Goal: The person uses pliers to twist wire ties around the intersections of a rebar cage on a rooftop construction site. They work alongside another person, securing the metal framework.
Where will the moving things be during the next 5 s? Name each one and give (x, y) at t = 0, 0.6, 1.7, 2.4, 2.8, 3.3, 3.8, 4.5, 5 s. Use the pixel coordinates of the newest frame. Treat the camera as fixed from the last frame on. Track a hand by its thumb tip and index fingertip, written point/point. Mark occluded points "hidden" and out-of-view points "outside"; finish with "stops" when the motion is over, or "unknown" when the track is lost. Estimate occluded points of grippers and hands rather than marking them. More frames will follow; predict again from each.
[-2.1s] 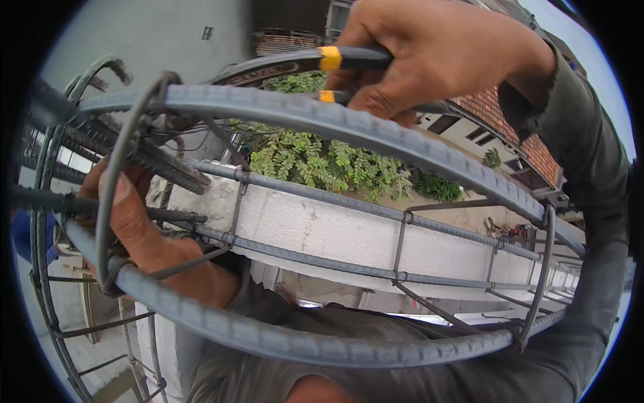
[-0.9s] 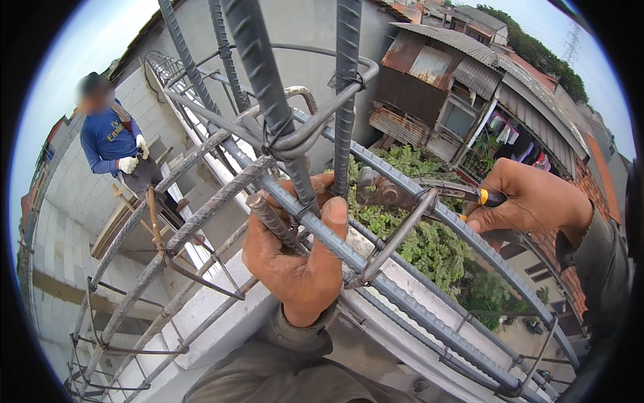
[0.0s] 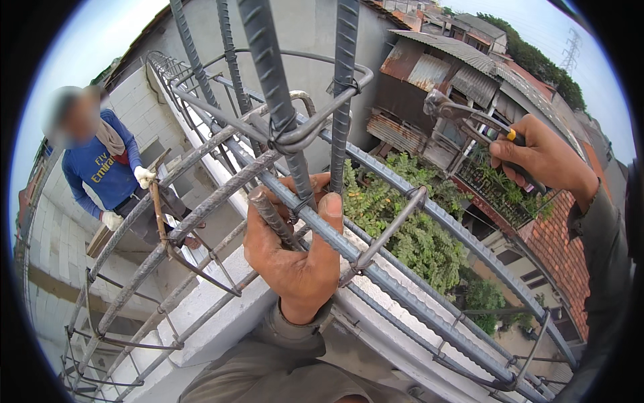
pliers with black and yellow handles: (488, 131) hidden outside outside outside outside outside outside outside
left hand: (331, 196)/(297, 178) (349, 164)/(322, 157) outside outside outside outside outside outside outside

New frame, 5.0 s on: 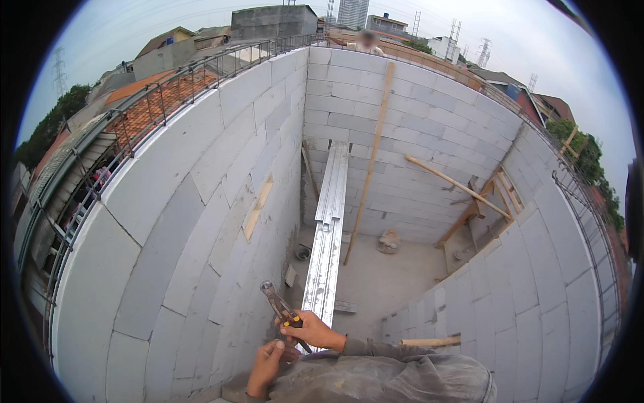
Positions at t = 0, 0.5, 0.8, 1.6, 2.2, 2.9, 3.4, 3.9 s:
pliers with black and yellow handles: (283, 313) (265, 323) (270, 318) (271, 314) (254, 343) (450, 90) (377, 102) (246, 336)
thin tie wire: hidden hidden hidden hidden (220, 340) (227, 347) (223, 355) hidden
left hand: (287, 345)/(292, 344) (258, 344)/(261, 345) (259, 344)/(263, 347) (249, 350)/(250, 346) (198, 341)/(218, 347) (212, 345)/(237, 353) (211, 354)/(234, 357) (191, 367)/(209, 356)
right hand: (283, 329)/(278, 322) (269, 338)/(263, 331) (271, 336)/(265, 329) (273, 332)/(265, 326) (265, 352)/(260, 349) (448, 83)/(432, 71) (381, 84)/(359, 69) (244, 355)/(246, 353)

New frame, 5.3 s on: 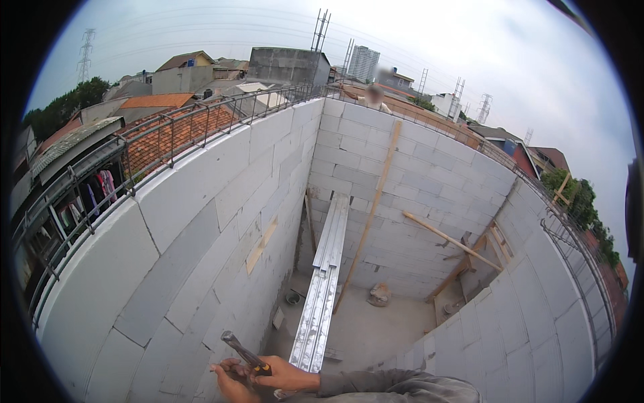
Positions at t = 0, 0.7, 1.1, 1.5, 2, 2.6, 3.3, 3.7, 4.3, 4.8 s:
pliers with black and yellow handles: (251, 359) (329, 255) (321, 269) (273, 341) (304, 316) (328, 342) (290, 353) (301, 357) (314, 357) (320, 334)
thin tie wire: hidden (206, 387) hidden hidden hidden (311, 362) (284, 376) (287, 377) (301, 375) (288, 357)
left hand: (210, 368)/(235, 362) (194, 381)/(212, 386) (276, 378)/(277, 382) (294, 362)/(292, 355) (300, 343)/(299, 347) (305, 362)/(308, 376) (288, 386)/(282, 385) (286, 382)/(284, 381) (298, 378)/(300, 384) (272, 372)/(272, 378)
right hand: (255, 381)/(249, 374) (321, 257)/(311, 249) (304, 284)/(301, 280) (278, 355)/(281, 347) (301, 328)/(303, 325) (314, 357)/(315, 349) (287, 374)/(286, 366) (291, 373)/(289, 369) (304, 374)/(301, 368) (306, 348)/(304, 342)

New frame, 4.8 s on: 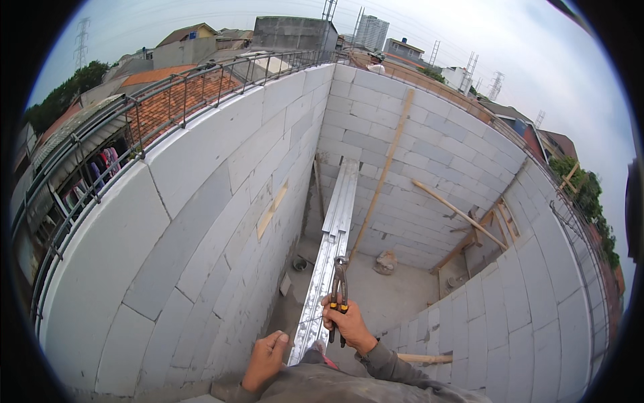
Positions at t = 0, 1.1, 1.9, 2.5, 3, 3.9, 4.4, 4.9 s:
pliers with black and yellow handles: (338, 297) (349, 310) (330, 304) (298, 328) (300, 329) (332, 314) (325, 320) (307, 326)
left hand: (289, 338)/(288, 345) (289, 321)/(282, 304) (238, 333)/(244, 292) (214, 300)/(232, 320) (213, 308)/(236, 296) (220, 323)/(258, 301) (256, 313)/(265, 310) (245, 304)/(256, 310)
right hand: (324, 312)/(322, 306) (336, 318)/(334, 314) (315, 317)/(311, 313) (297, 345)/(293, 340) (294, 344)/(296, 346) (319, 327)/(318, 329) (313, 335)/(311, 336) (301, 343)/(302, 344)

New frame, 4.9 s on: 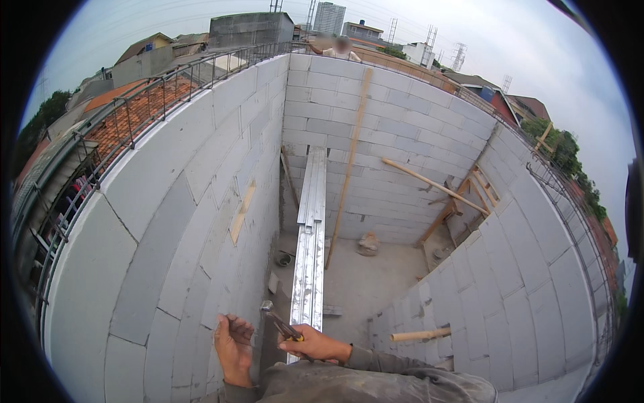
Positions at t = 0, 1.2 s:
left hand: (219, 316)/(232, 320) (227, 317)/(247, 324)

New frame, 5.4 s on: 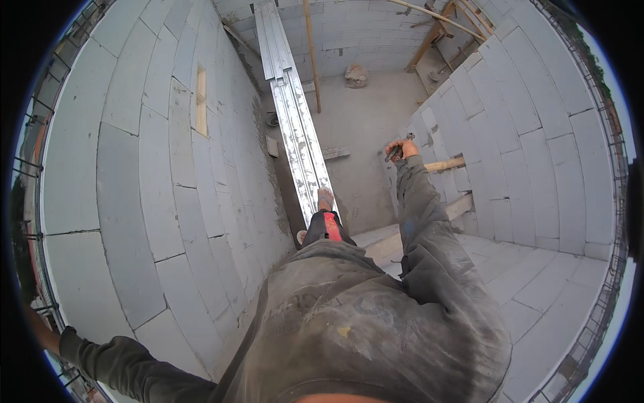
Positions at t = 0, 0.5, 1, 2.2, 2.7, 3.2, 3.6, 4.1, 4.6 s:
pliers with black and yellow handles: (399, 148) (357, 228) (373, 196) (355, 206) (358, 189) (340, 136) (341, 129) (347, 124) (347, 102)
right hand: (398, 142)/(393, 143) (359, 234)/(362, 236) (367, 200)/(366, 204) (358, 219)/(361, 216) (354, 199)/(356, 198) (336, 141)/(336, 146) (339, 135)/(340, 137) (335, 126)/(336, 131) (337, 103)/(339, 106)

